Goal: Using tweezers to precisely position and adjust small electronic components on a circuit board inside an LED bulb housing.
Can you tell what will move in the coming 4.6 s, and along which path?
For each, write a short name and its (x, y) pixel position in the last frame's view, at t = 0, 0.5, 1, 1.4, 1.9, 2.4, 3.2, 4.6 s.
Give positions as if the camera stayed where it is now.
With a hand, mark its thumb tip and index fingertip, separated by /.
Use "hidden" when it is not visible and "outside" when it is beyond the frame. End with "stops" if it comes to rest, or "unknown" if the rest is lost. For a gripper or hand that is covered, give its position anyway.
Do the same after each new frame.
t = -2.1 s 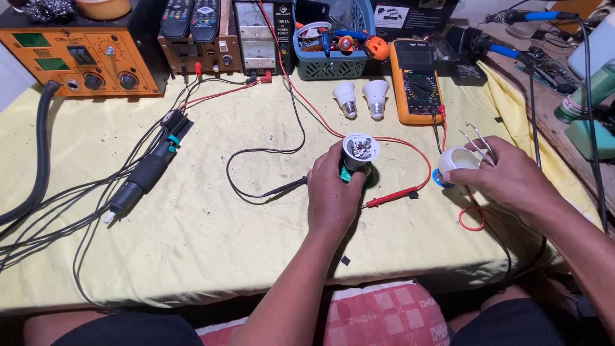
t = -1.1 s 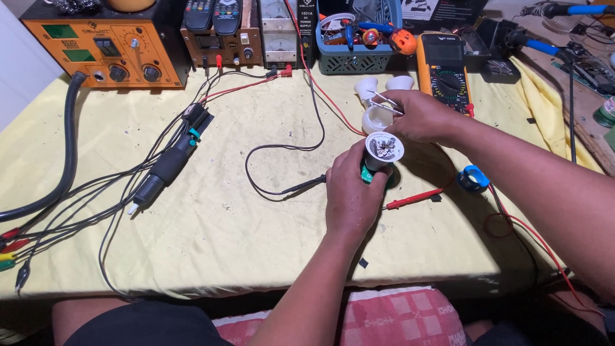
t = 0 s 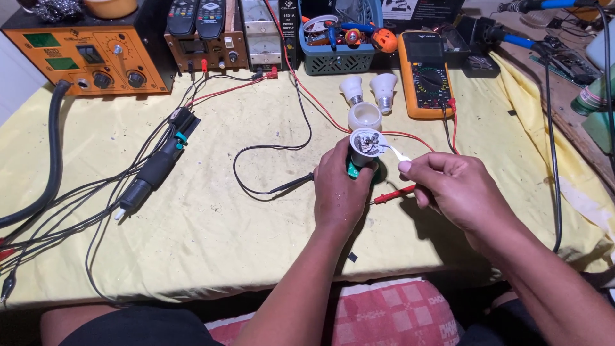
curved metal tweezers: (404, 160) (398, 158) (398, 157) (398, 157) (405, 146) (405, 149) (397, 114) (425, 157)
right hand: (400, 164)/(400, 180) (393, 161)/(392, 178) (395, 164)/(391, 176) (395, 162)/(389, 172) (402, 153)/(403, 148) (403, 155)/(402, 155) (402, 121)/(397, 127) (426, 160)/(432, 160)

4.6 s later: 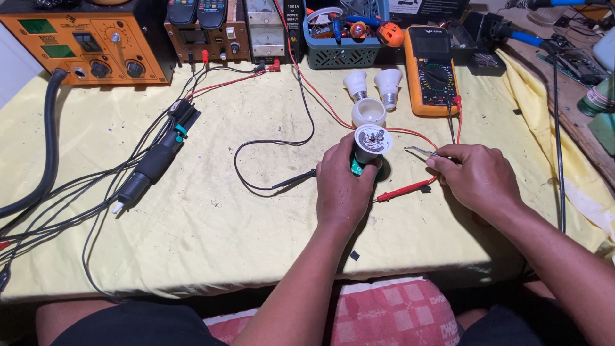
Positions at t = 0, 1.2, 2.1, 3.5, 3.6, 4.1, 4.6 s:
curved metal tweezers: (430, 155) (411, 148) (413, 99) (409, 150) stops
right hand: (430, 158)/(436, 158) (417, 156)/(411, 164) (407, 106)/(410, 103) (404, 158)/(406, 154) (403, 158)/(403, 156) stops

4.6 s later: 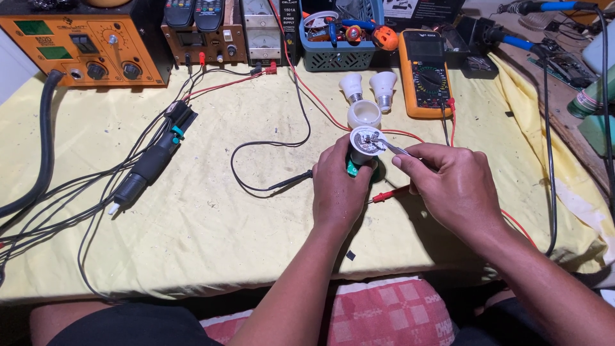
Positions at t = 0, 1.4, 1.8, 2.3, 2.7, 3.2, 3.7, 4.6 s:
curved metal tweezers: (401, 152) (400, 151) (406, 146) (407, 136) (402, 137) (398, 142) (409, 120) (403, 104)
right hand: (398, 157)/(397, 161) (400, 157)/(398, 162) (403, 153)/(403, 152) (412, 144)/(404, 149) (407, 147)/(397, 152) (403, 149)/(394, 158) (408, 128)/(403, 130) (402, 114)/(394, 114)

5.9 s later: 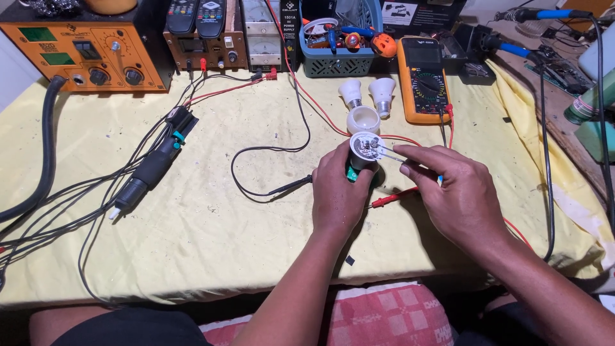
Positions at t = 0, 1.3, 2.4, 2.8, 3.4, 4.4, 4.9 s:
right hand: (405, 163)/(393, 146) (401, 161)/(388, 145) (405, 159)/(391, 143) (401, 156)/(389, 140) (402, 165)/(394, 152) (398, 171)/(384, 151) (396, 170)/(385, 156)

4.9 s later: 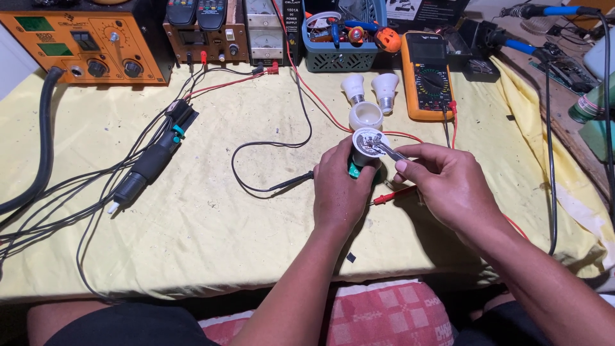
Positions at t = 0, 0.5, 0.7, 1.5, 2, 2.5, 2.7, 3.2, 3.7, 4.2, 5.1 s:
curved metal tweezers: (397, 157) (399, 151) (396, 146) (395, 155) (397, 155) (399, 154) (397, 147) (398, 149) (397, 150) (361, 123) (288, 132)
tiny dark electronic component: hidden hidden hidden hidden hidden hidden hidden hidden hidden (334, 108) (278, 131)
left hand: (375, 162)/(356, 135) (375, 162)/(357, 135) (369, 165)/(361, 139) (374, 162)/(355, 134) (374, 163)/(356, 135) (374, 162)/(356, 135) (375, 162)/(357, 134) (373, 163)/(356, 135) (374, 162)/(356, 134) (373, 163)/(358, 142) (364, 170)/(359, 157)
right hand: (398, 167)/(388, 152) (409, 160)/(395, 144) (424, 170)/(399, 141) (401, 165)/(392, 148) (405, 166)/(394, 150) (408, 162)/(397, 147) (408, 153)/(392, 137) (407, 153)/(395, 140) (407, 153)/(393, 141) (370, 132)/(357, 116) (299, 134)/(292, 136)

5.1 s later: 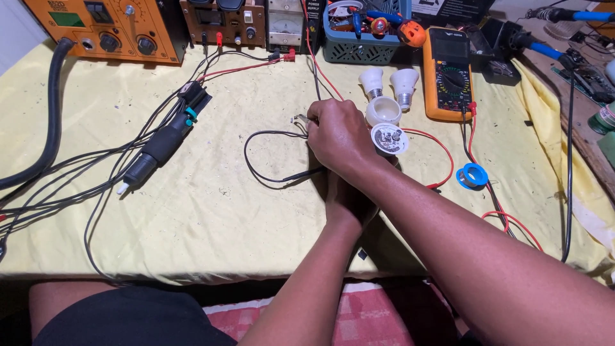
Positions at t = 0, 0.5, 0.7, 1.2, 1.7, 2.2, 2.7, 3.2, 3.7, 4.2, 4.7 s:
curved metal tweezers: (306, 122) (304, 127) (307, 125) (383, 144) (426, 166) (420, 165) (416, 165) (424, 166) (421, 169) stops
left hand: (378, 167)/(373, 153) (379, 157)/(373, 144) (379, 153)/(374, 141) (384, 169)/(375, 140) (392, 163)/(377, 135) stops
right hand: (316, 125)/(308, 126) (315, 129)/(309, 132) (318, 128)/(311, 129) (387, 155)/(379, 135) (427, 175)/(422, 158) (427, 178)/(419, 160) (419, 177)/(415, 159) (427, 176)/(421, 161) (422, 172)/(417, 158) stops

